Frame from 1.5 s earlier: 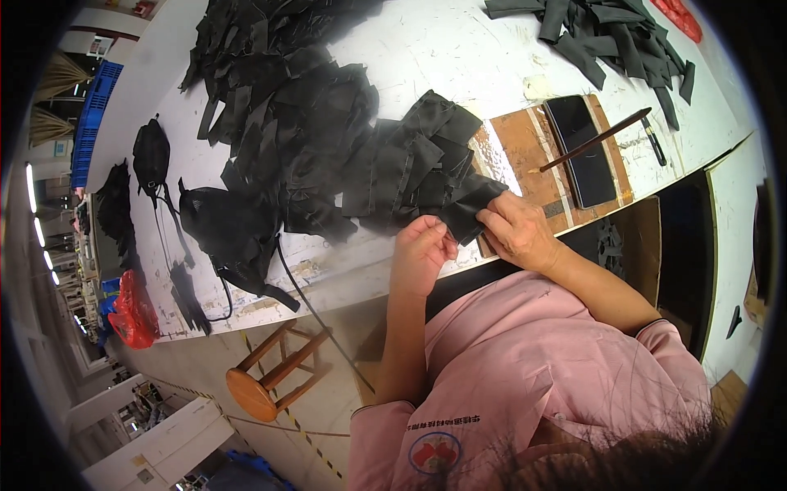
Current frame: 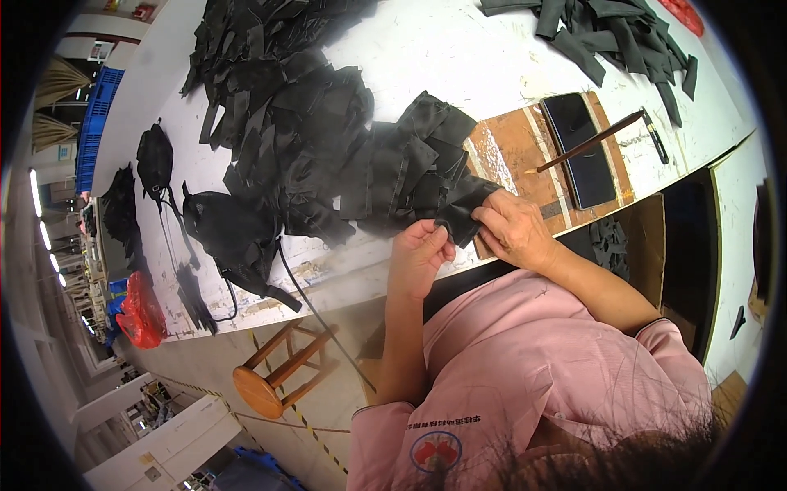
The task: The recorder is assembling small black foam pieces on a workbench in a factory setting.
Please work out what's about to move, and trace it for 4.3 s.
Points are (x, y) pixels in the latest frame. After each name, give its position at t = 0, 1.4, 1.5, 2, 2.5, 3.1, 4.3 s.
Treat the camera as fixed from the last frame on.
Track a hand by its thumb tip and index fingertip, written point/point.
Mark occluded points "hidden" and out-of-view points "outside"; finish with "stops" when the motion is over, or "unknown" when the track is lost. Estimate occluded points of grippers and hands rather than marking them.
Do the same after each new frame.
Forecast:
black fabric sleeve: (464, 215) (516, 221) (520, 230) (525, 222) (546, 222) (546, 115) (546, 135)
left hand: (442, 229)/(444, 228) (509, 236)/(492, 220) (519, 242)/(504, 221) (503, 222)/(494, 211) (545, 230)/(548, 217) (547, 79)/(577, 55) (559, 139)/(560, 131)

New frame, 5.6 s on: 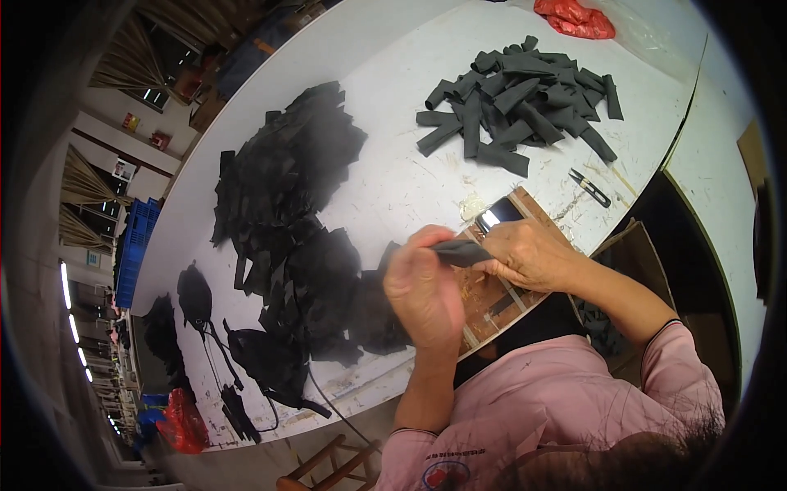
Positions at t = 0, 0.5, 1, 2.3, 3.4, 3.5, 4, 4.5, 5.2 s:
black fabric sleeve: (460, 253) (455, 259) hidden (534, 107) stops
black fabric sleeve: hidden hidden hidden (465, 320) (480, 344) (489, 346) (489, 354) (470, 352) (454, 335)
left hand: (433, 253)/(438, 236) (421, 255)/(421, 253) (456, 308)/(436, 301) (435, 328)/(435, 325) (430, 339)/(447, 328) (443, 336)/(458, 331) (462, 352)/(467, 349) (461, 357)/(462, 351) (447, 345)/(439, 340)
right hand: (480, 268)/(490, 257) (478, 275)/(492, 262) (492, 134)/(488, 162) (469, 306)/(477, 300) (481, 332)/(484, 334) (485, 336)/(488, 337) (485, 346)/(488, 341) (471, 345)/(471, 331) (467, 335)/(462, 327)

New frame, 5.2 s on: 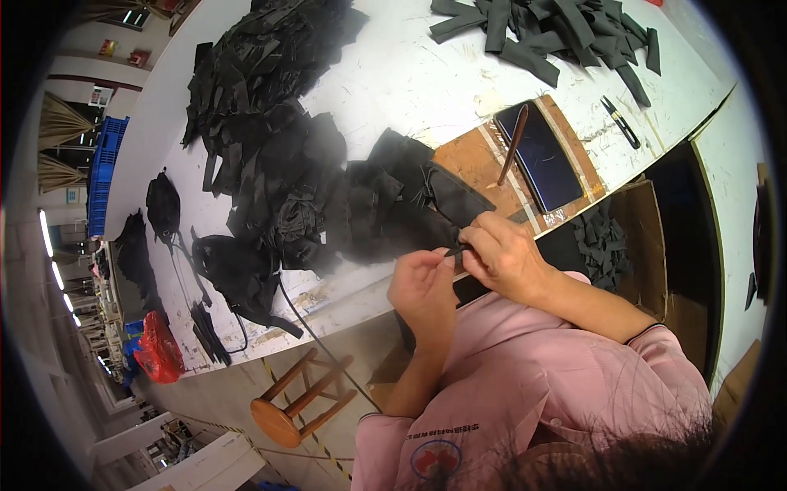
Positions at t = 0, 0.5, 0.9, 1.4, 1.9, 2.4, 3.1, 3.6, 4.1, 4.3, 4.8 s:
black fabric sleeve: (457, 249) (455, 255) (487, 266) (516, 203) (510, 142) (462, 135) (483, 145) (506, 148) (490, 147) (491, 152) (487, 145)
left hand: (446, 261)/(437, 254) (447, 261)/(436, 245) (488, 280)/(482, 253) (481, 183)/(494, 147) (477, 141)/(488, 104) (440, 141)/(452, 119) (466, 153)/(466, 143) (528, 155)/(525, 141) (439, 137)/(448, 123) (467, 135)/(468, 121) (485, 137)/(477, 118)
right hand: (472, 252)/(469, 240) (469, 254)/(472, 266) (496, 244)/(494, 255) (542, 139)/(537, 159) (501, 105)/(503, 131) (485, 125)/(496, 145) (501, 178)/(520, 161) (501, 177)/(512, 169) (503, 178)/(523, 169) (503, 181)/(527, 174) (506, 173)/(534, 164)

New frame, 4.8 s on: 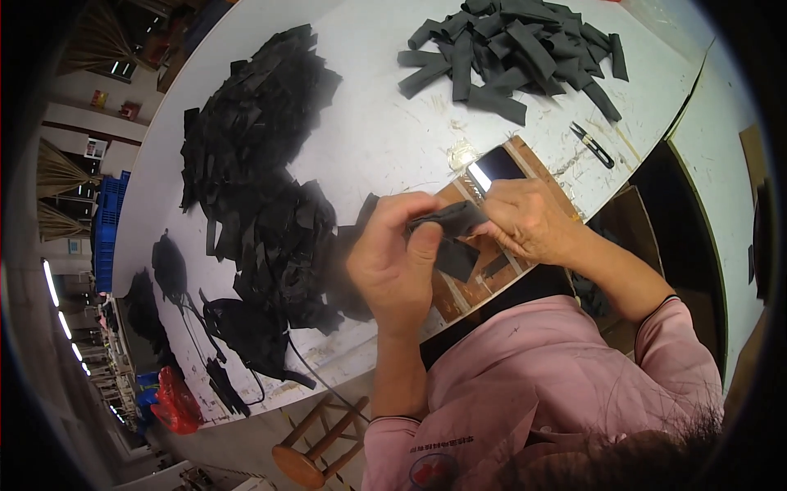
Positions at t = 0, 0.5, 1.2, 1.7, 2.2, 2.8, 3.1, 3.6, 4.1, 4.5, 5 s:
black fabric sleeve: (456, 259) (456, 259) (462, 287) (456, 273) (457, 278) (454, 286) (440, 300) (440, 313) (441, 330) (435, 314) (432, 322)
left hand: (442, 223)/(434, 206) (438, 218)/(431, 215) (449, 279)/(441, 268) (438, 314)/(439, 303) (434, 316)/(434, 304) (433, 314)/(431, 305) (419, 336)/(415, 327) (416, 353)/(418, 343) (422, 353)/(419, 345) (416, 342)/(414, 335) (426, 325)/(421, 322)
right hand: (474, 236)/(500, 222) (472, 233)/(498, 221) (469, 293)/(468, 277) (453, 270)/(448, 265) (453, 277)/(452, 270) (450, 280)/(448, 282) (453, 261)/(446, 270) (446, 263)/(445, 268) (437, 288)/(440, 280) (442, 280)/(450, 274) (437, 328)/(430, 316)

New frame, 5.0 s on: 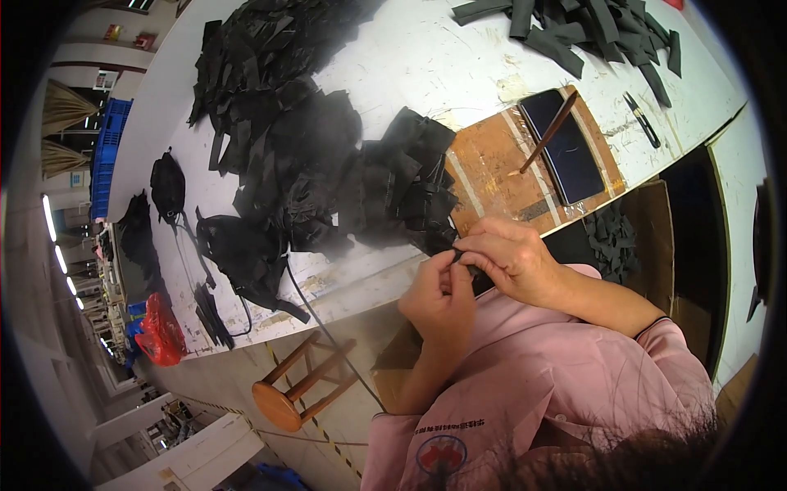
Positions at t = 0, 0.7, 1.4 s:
black fabric sleeve: (460, 258) (449, 238) (517, 214)
left hand: (455, 259)/(450, 254) (441, 237)/(431, 223) (505, 225)/(501, 213)
right hand: (469, 263)/(465, 247) (465, 227)/(469, 238) (527, 211)/(533, 213)

